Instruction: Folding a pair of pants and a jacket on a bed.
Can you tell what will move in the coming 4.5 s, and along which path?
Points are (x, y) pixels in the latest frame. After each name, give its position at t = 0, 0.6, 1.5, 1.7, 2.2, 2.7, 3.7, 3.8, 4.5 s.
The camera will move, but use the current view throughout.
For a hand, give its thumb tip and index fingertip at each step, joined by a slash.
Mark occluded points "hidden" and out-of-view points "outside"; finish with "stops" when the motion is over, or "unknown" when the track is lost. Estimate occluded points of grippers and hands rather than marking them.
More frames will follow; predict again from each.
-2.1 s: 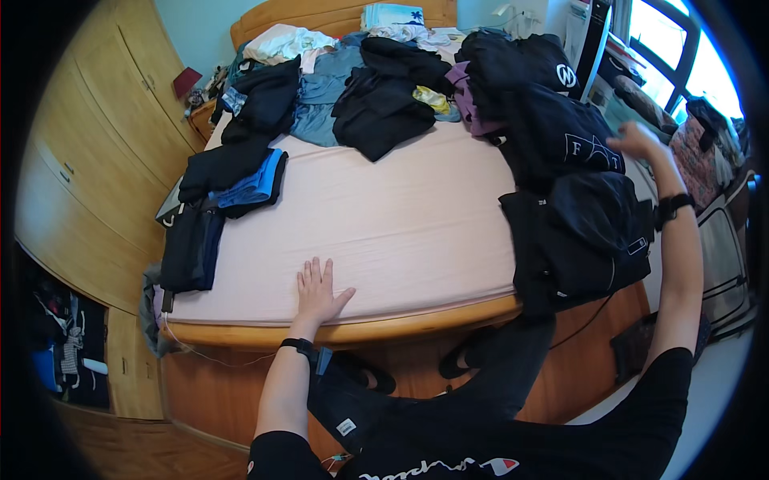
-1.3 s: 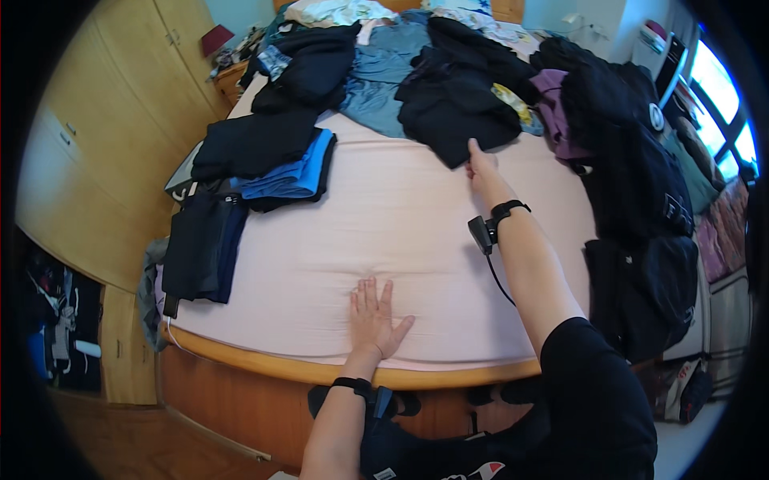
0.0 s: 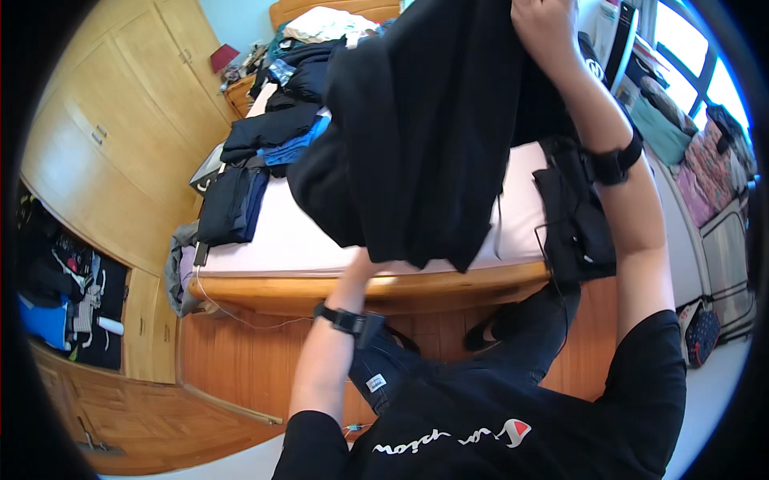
black sweatpants: (421, 138) (419, 111) (420, 227) (402, 237) (407, 255) (419, 259) (278, 152) (278, 150) (353, 164)
left hand: (402, 246)/(386, 219) (234, 181)/(251, 182) (362, 253)/(355, 245) (349, 245)/(348, 246) (326, 279)/(323, 284) (395, 226)/(375, 212) (150, 55)/(144, 39) (142, 57)/(136, 42) (149, 162)/(149, 154)
right hand: outside (552, 32)/(552, 36) (403, 319)/(402, 310) (438, 234)/(443, 217) (451, 221)/(454, 190) (453, 222)/(458, 207) (413, 203)/(410, 194) (419, 192)/(416, 184) (568, 105)/(566, 102)

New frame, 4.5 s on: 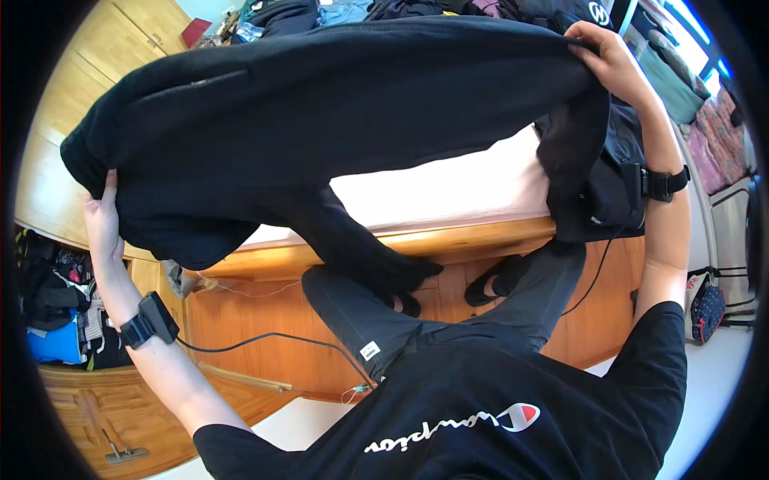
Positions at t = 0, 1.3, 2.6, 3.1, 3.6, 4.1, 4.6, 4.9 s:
black sweatpants: (312, 126) (298, 205) (369, 209) (398, 202) (348, 201) (319, 207) (311, 228) (304, 229)
left hand: (110, 170)/(110, 160) (187, 201)/(187, 210) (262, 272)/(258, 274) (252, 302)/(262, 294) (214, 319)/(221, 313) (202, 296)/(202, 292) unknown
right hand: (571, 45)/(568, 41) (473, 130)/(477, 124) (533, 179)/(532, 160) (579, 212)/(577, 186) (587, 203)/(591, 196) (479, 291)/(470, 273) (407, 319)/(399, 303) (404, 315)/(396, 299)

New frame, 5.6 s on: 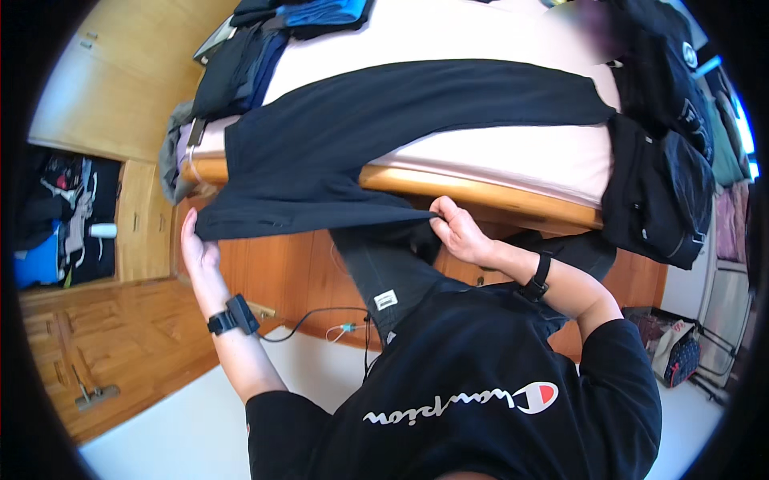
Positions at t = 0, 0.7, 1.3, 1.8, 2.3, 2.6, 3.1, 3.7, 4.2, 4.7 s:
black sweatpants: (348, 132) (435, 115) (398, 115) (410, 119) (378, 130) (381, 126) (367, 136) (381, 127) (395, 117) (391, 127)
left hand: (191, 213)/(193, 207) (182, 179)/(189, 175) (242, 157)/(233, 164) (213, 175)/(218, 177) (235, 149)/(214, 164) (239, 145)/(216, 153) (218, 163)/(222, 163) (207, 158)/(209, 159) (224, 125)/(210, 130) (348, 128)/(341, 109)
right hand: (429, 227)/(429, 222) (612, 128)/(620, 119) (590, 104)/(610, 101) (589, 106)/(602, 104) (590, 105)/(603, 91) (595, 92)/(606, 90) (586, 97)/(592, 96) (587, 84)/(596, 88) (597, 93)/(604, 100) (426, 111)/(426, 99)

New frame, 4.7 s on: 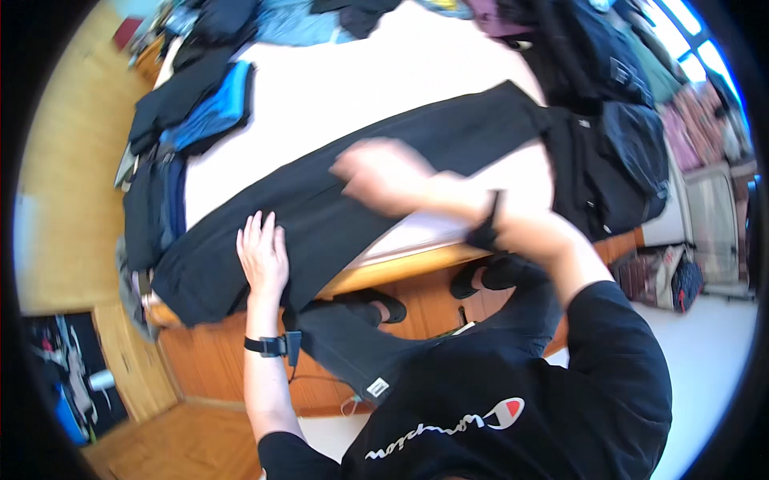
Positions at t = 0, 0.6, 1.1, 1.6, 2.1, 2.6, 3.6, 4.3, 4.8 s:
black sweatpants: (324, 216) (369, 176) (362, 170) (358, 186) (306, 210) (296, 221) (377, 185) (364, 194) (364, 182)
left hand: (282, 232)/(269, 215) (295, 226)/(267, 192) (419, 190)/(406, 155) (482, 190)/(469, 142) (332, 183)/(323, 183) (279, 239)/(254, 231) (381, 233)/(353, 192) (333, 260)/(321, 249) (234, 289)/(247, 295)
right hand: (353, 191)/(349, 175) (521, 107)/(532, 88) (524, 109)/(521, 112) (534, 90)/(536, 90) (369, 233)/(362, 194) (415, 137)/(418, 143) (406, 199)/(409, 153) (431, 226)/(420, 199) (458, 179)/(457, 152)

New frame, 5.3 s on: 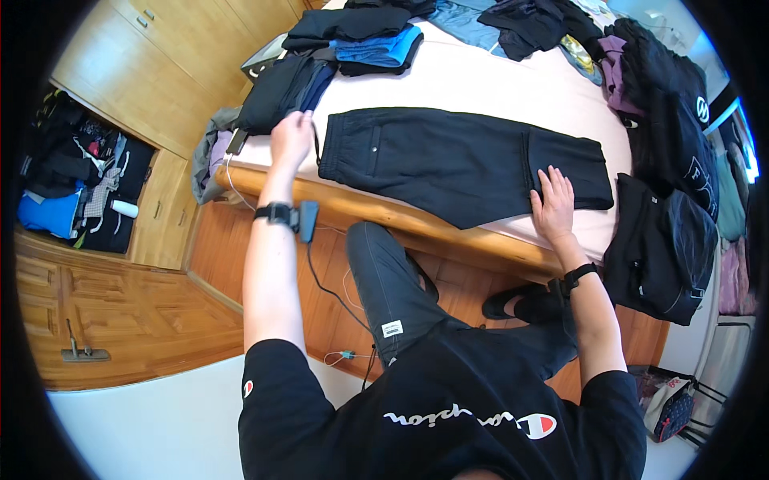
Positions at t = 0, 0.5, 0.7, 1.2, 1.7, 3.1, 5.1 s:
black sweatpants: (463, 162) (459, 165) (461, 167) (461, 167) (462, 165) (427, 157) (476, 167)
left hand: (309, 112)/(302, 126) (319, 130)/(326, 135) (342, 138)/(348, 141) (317, 127)/(326, 132) (421, 148)/(419, 133) (420, 139)/(431, 141) (551, 139)/(553, 128)
right hand: (536, 192)/(543, 171) (535, 194)/(542, 173) (531, 194)/(539, 172) (528, 195)/(537, 171) (600, 189)/(621, 200) (468, 204)/(486, 159) (578, 192)/(618, 186)

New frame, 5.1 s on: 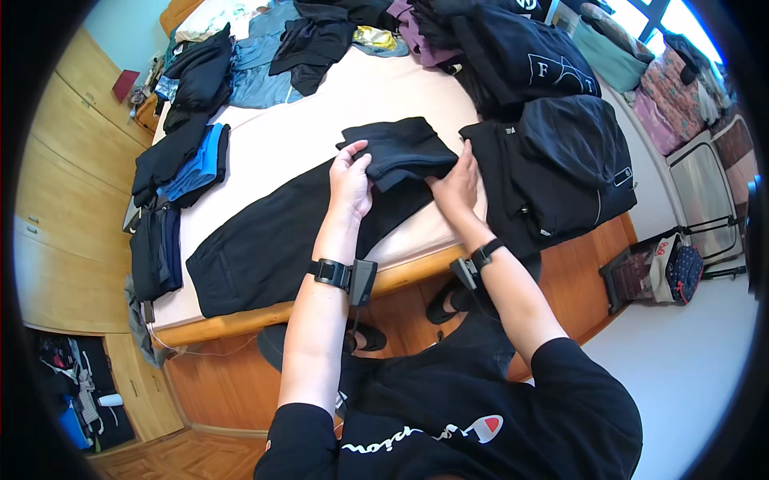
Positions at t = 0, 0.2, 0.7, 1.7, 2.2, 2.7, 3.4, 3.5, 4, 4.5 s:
black sweatpants: (324, 222) (326, 215) (323, 222) (288, 239) (264, 251) (261, 246) (259, 249) (262, 252) (542, 114) (568, 136)
left hand: (366, 155)/(364, 143) (367, 168)/(368, 156) (399, 194)/(385, 177) (329, 227)/(307, 206) (234, 237)/(254, 228) (235, 259)/(231, 254) (227, 267)/(237, 268) (232, 270)/(245, 271) (497, 116)/(481, 98) (555, 146)/(534, 106)
right hand: (433, 177)/(469, 143) (461, 161)/(470, 150) (449, 151)/(447, 144) (368, 193)/(379, 175) (255, 250)/(253, 223) (256, 270)/(248, 234) (276, 264)/(301, 219) (284, 260)/(305, 214) (578, 124)/(582, 81) (573, 115)/(600, 91)

